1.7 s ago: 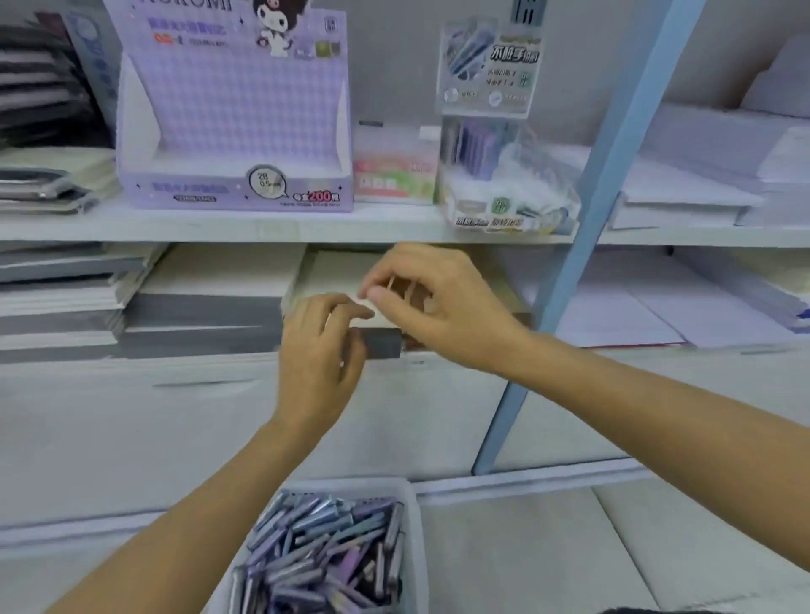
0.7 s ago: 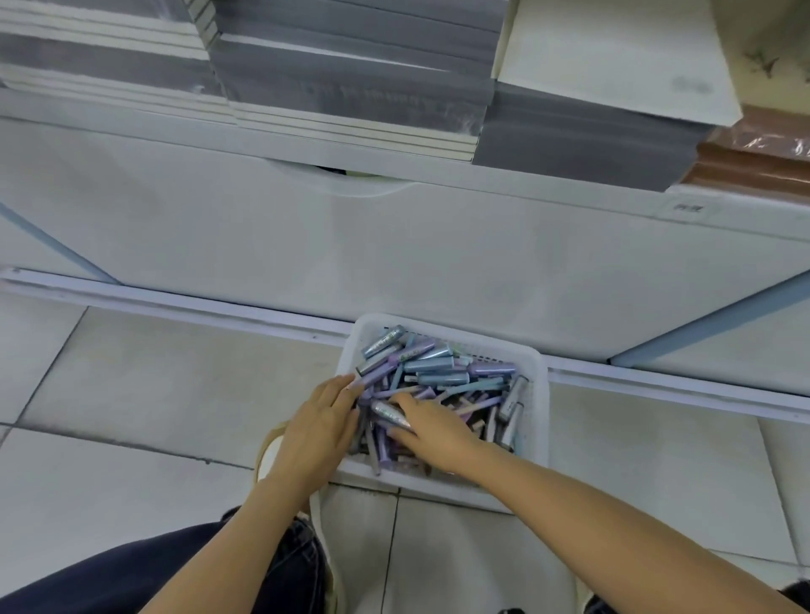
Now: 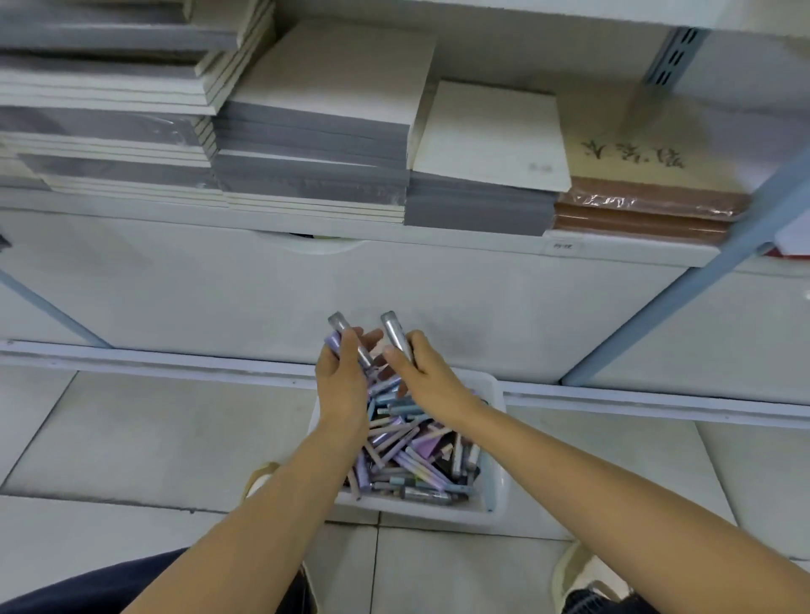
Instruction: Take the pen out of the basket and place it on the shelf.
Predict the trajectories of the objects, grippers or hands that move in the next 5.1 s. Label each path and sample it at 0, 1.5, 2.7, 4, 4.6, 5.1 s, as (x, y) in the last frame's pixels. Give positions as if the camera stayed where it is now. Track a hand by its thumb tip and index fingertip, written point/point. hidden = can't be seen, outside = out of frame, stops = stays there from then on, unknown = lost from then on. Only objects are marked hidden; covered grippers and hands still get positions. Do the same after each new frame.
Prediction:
silver pencil lead case: (396, 335) outside hidden outside stops
silver pencil lead case: (351, 341) outside outside outside hidden hidden
purple pencil lead case: (337, 347) outside outside outside outside outside
left hand: (352, 332)/(369, 335) outside outside outside outside outside
right hand: (385, 344)/(391, 355) outside outside outside outside outside

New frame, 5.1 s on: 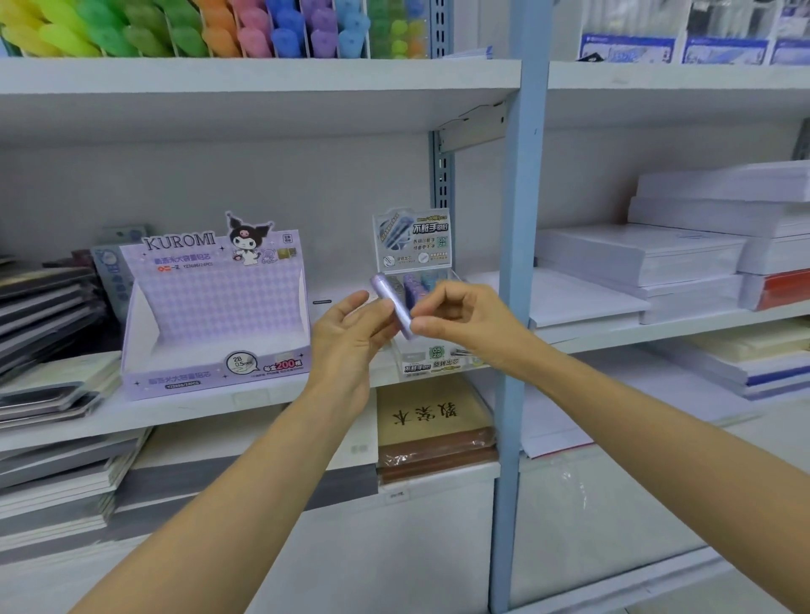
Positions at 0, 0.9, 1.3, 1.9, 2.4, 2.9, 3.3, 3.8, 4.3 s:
purple pencil lead case: (394, 304) (437, 288) (435, 293) (424, 309) (418, 315) stops
left hand: (392, 305)/(373, 293) (419, 371)/(427, 342) (418, 372)/(424, 344) (417, 369)/(425, 341) (263, 610)/(271, 582) outside outside outside outside
right hand: (410, 325)/(413, 314) (442, 271)/(441, 266) (442, 269)/(437, 263) (427, 308)/(422, 297) (285, 574)/(274, 571) outside outside outside outside

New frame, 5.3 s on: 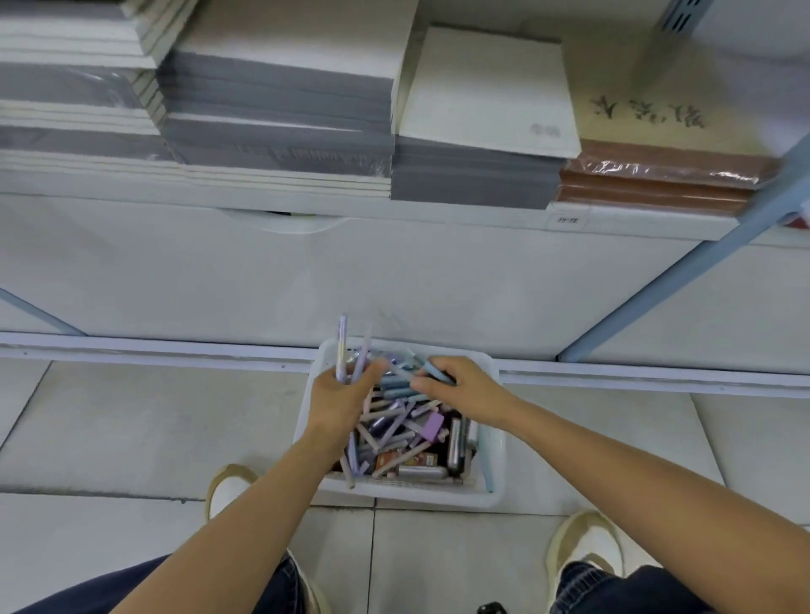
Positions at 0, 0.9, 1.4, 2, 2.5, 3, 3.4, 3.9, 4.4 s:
light blue pen: (430, 368) hidden outside hidden hidden hidden outside outside hidden
white and grey pen: hidden (568, 54) outside outside hidden outside outside outside hidden
blue and lilac gradient pen: (359, 365) outside hidden hidden hidden hidden hidden hidden hidden
purple and yellow gradient pen: (342, 351) outside hidden hidden hidden hidden hidden hidden hidden
left hand: (383, 360)/(375, 379) outside outside unknown

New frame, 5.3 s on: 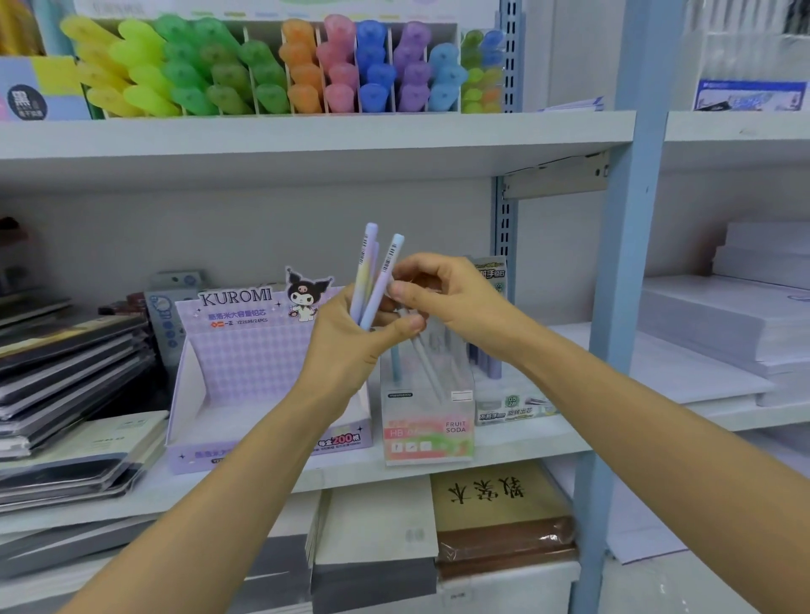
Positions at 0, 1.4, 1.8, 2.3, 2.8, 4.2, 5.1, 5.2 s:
purple and yellow gradient pen: hidden (370, 353) (403, 308) (374, 313) (426, 301) hidden (422, 345) (422, 345)
blue and lilac gradient pen: (380, 286) (373, 318) (339, 309) (325, 299) (387, 287) (405, 314) (397, 328) (400, 298)
purple and yellow gradient pen: (362, 277) (363, 310) (324, 309) (311, 301) (366, 285) (394, 312) (342, 292) (320, 291)
left hand: (417, 317)/(397, 299) (376, 319)/(396, 342) (354, 321)/(368, 330) (369, 307)/(375, 313) (401, 300)/(401, 311) (396, 326)/(418, 340) (374, 309)/(376, 324) (374, 308)/(377, 315)
right hand: (391, 285)/(379, 283) (393, 288)/(391, 287) (445, 278)/(446, 274) (415, 361)/(401, 347) (433, 245)/(428, 240) (416, 277)/(408, 267) (417, 348)/(403, 337) (422, 334)/(408, 328)

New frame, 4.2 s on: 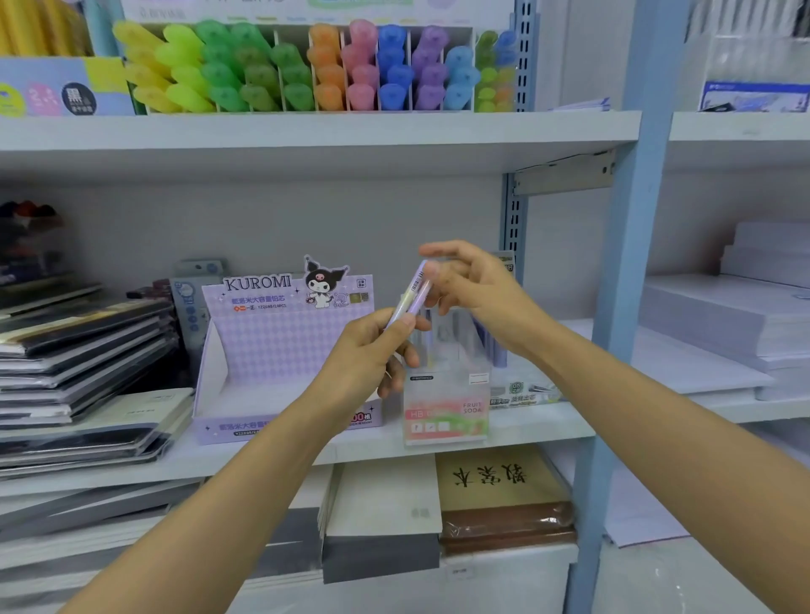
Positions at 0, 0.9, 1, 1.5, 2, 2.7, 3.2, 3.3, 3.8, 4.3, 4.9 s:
blue and lilac gradient pen: (416, 301) (410, 315) (413, 286) (437, 300) (448, 322) (444, 329) stops
purple and yellow gradient pen: (406, 299) (359, 278) (338, 277) (395, 273) (409, 289) (412, 289) (413, 281) (399, 280) (442, 305) (459, 326) (453, 329)
left hand: (408, 311)/(428, 325) (388, 294)/(390, 310) (388, 293)/(390, 301) (436, 305)/(434, 311) (397, 306)/(415, 323) (399, 310)/(417, 322) (396, 296)/(391, 280) (383, 283)/(383, 274) (439, 285)/(449, 261) (437, 403)/(444, 366) (429, 402)/(440, 359)
right hand: (428, 266)/(420, 257) (427, 332)/(414, 323) (432, 319)/(419, 314) (435, 262)/(428, 238) (446, 301)/(444, 292) (448, 297)/(446, 293) (464, 265)/(458, 263) (458, 291)/(455, 288) (441, 261)/(427, 243) (473, 281)/(470, 281) (449, 293)/(451, 290)

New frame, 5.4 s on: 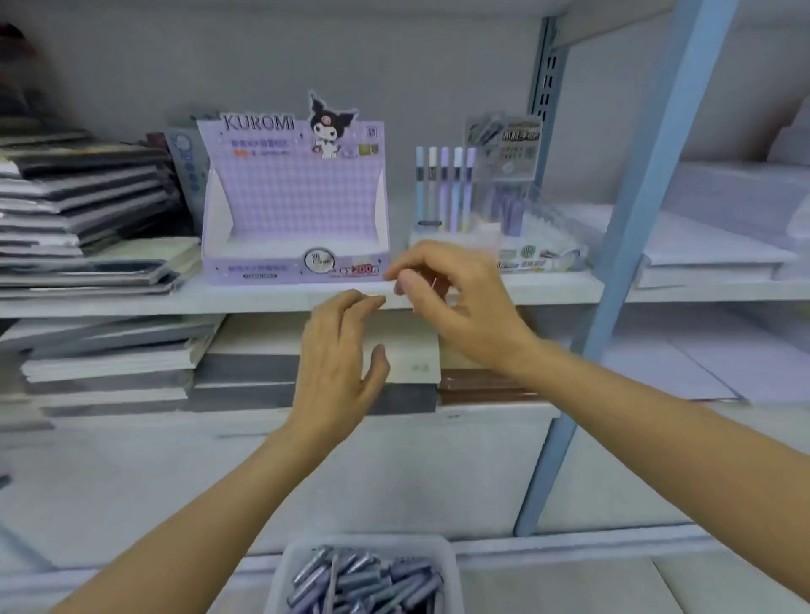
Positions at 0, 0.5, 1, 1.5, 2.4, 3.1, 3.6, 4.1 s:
bunch of pastel and grey pens: hidden hidden hidden (353, 572) (289, 585) (291, 597) (296, 598) (353, 583)
left hand: (378, 341)/(375, 296) outside/(280, 580) outside/(284, 610) (356, 593)/(356, 575) (287, 597)/outside (290, 606)/outside (297, 608)/outside (354, 581)/(349, 611)
right hand: (401, 268)/(387, 273) (371, 591)/(370, 559) (387, 612)/(387, 597) (357, 567)/(351, 564) outside outside outside (372, 606)/(391, 613)

